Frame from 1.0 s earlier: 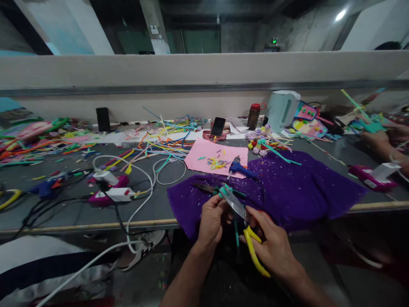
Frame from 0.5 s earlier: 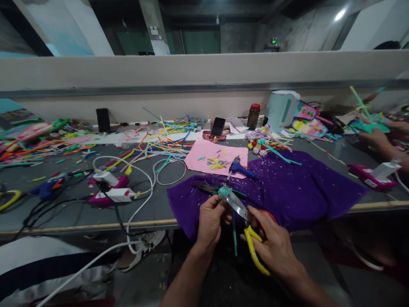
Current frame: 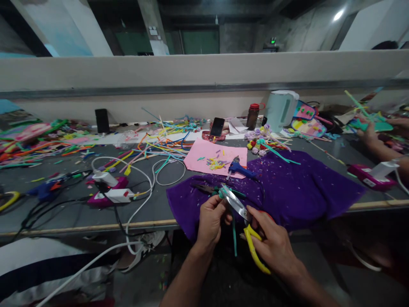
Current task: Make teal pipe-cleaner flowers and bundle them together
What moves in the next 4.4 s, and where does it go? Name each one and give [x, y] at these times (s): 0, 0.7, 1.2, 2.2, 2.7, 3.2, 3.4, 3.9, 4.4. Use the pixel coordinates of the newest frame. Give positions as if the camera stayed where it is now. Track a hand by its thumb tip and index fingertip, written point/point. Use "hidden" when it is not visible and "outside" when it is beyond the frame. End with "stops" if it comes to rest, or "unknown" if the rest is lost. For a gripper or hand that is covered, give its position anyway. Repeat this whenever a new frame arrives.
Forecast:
scissors with yellow and red handles: [250, 225] [251, 224] [259, 228] [251, 227] [251, 226] [264, 230] [265, 230] [260, 228] [258, 227]
right hand: [248, 235]/[248, 209] [252, 232]/[249, 209] [256, 235]/[255, 209] [249, 236]/[248, 211] [249, 235]/[248, 211] [259, 239]/[258, 212] [261, 240]/[258, 213] [257, 238]/[255, 212] [256, 235]/[255, 211]

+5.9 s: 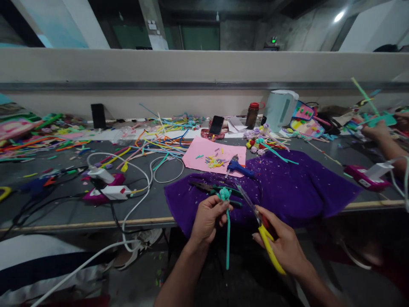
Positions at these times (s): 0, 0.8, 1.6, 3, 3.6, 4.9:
scissors with yellow and red handles: [261, 226] [255, 231] [252, 229] [251, 225] [252, 224] [253, 221]
right hand: [258, 234]/[257, 208] [252, 241]/[251, 214] [248, 238]/[249, 213] [251, 233]/[250, 209] [252, 231]/[251, 207] [254, 230]/[252, 206]

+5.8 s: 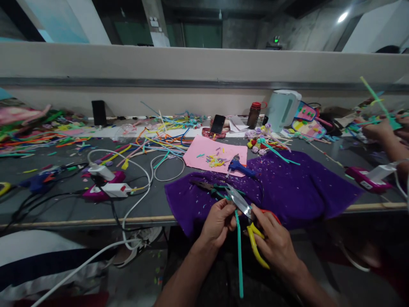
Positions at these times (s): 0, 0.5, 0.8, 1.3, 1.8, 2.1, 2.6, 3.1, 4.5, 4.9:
teal pipe-cleaner flower: [230, 200] [230, 200] [230, 200] [229, 200] [228, 191] [228, 191] [219, 187] [220, 187] [222, 190] [222, 191]
scissors with yellow and red handles: [254, 221] [255, 221] [255, 220] [254, 220] [267, 220] [262, 221] [280, 189] [285, 174] stops
left hand: [237, 204]/[236, 208] [238, 204]/[236, 208] [237, 204]/[237, 207] [236, 202]/[236, 205] [233, 198]/[230, 200] [234, 198]/[230, 199] [223, 193]/[225, 195] [222, 193]/[223, 197] [227, 197]/[226, 198] [228, 199]/[226, 199]
right hand: [254, 232]/[253, 206] [252, 231]/[253, 206] [254, 231]/[253, 207] [257, 231]/[253, 207] [261, 228]/[265, 203] [258, 228]/[259, 204] [278, 198]/[278, 178] [287, 178]/[283, 168] [228, 205]/[230, 211] [226, 210]/[229, 213]

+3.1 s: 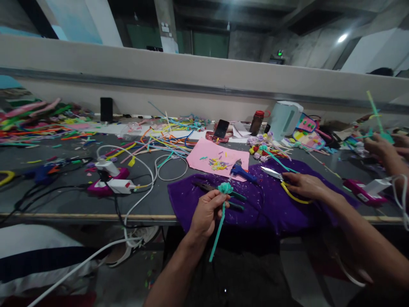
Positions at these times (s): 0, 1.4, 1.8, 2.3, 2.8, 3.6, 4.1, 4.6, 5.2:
left hand: [227, 195]/[227, 199] [231, 199]/[229, 200] [232, 201]/[229, 201] [235, 201]/[235, 199] [234, 203]/[230, 204] [234, 205]/[232, 205] [233, 201]/[232, 202] [231, 201]/[231, 203] [231, 203]/[228, 203]
right hand: [287, 186]/[283, 176] [232, 208]/[233, 214] [230, 212]/[232, 216] [237, 205]/[237, 217] [233, 212]/[235, 221] [234, 211]/[230, 222] [236, 208]/[233, 221] [233, 211]/[230, 222] [230, 214]/[229, 226]

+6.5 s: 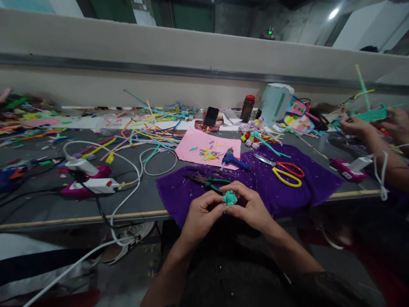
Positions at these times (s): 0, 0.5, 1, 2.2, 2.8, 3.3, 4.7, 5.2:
teal pipe-cleaner flower: [229, 198] [223, 197] [204, 191] [196, 185] [187, 191] [188, 190] [209, 195] [210, 195]
green-handled long-nose pliers: [210, 182] [210, 182] [210, 182] [210, 182] [206, 182] [211, 177] [217, 211] [238, 206]
left hand: [227, 207]/[229, 206] [223, 204]/[224, 207] [205, 198]/[206, 204] [199, 192]/[200, 191] [190, 196]/[191, 196] [191, 196]/[192, 196] [211, 203]/[214, 202] [209, 201]/[214, 207]
right hand: [224, 210]/[221, 192] [224, 216]/[223, 185] [244, 211]/[239, 200] [232, 189]/[229, 186] [226, 183]/[222, 181] [230, 179]/[223, 175] [227, 237]/[224, 239] [245, 234]/[241, 228]

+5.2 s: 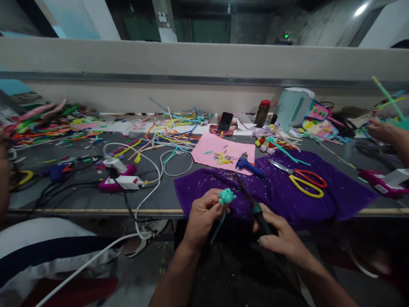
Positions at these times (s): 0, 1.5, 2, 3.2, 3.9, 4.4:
green-handled long-nose pliers: [256, 210] [267, 228] [267, 229] [267, 233] [271, 239] [268, 239]
left hand: [225, 203]/[229, 209] [221, 205]/[224, 210] [220, 203]/[222, 208] [224, 209]/[225, 215] stops
right hand: [261, 240]/[256, 234] [280, 261]/[280, 256] [281, 262]/[280, 258] [283, 269]/[284, 263] [290, 273]/[283, 270] [301, 267]/[286, 272]

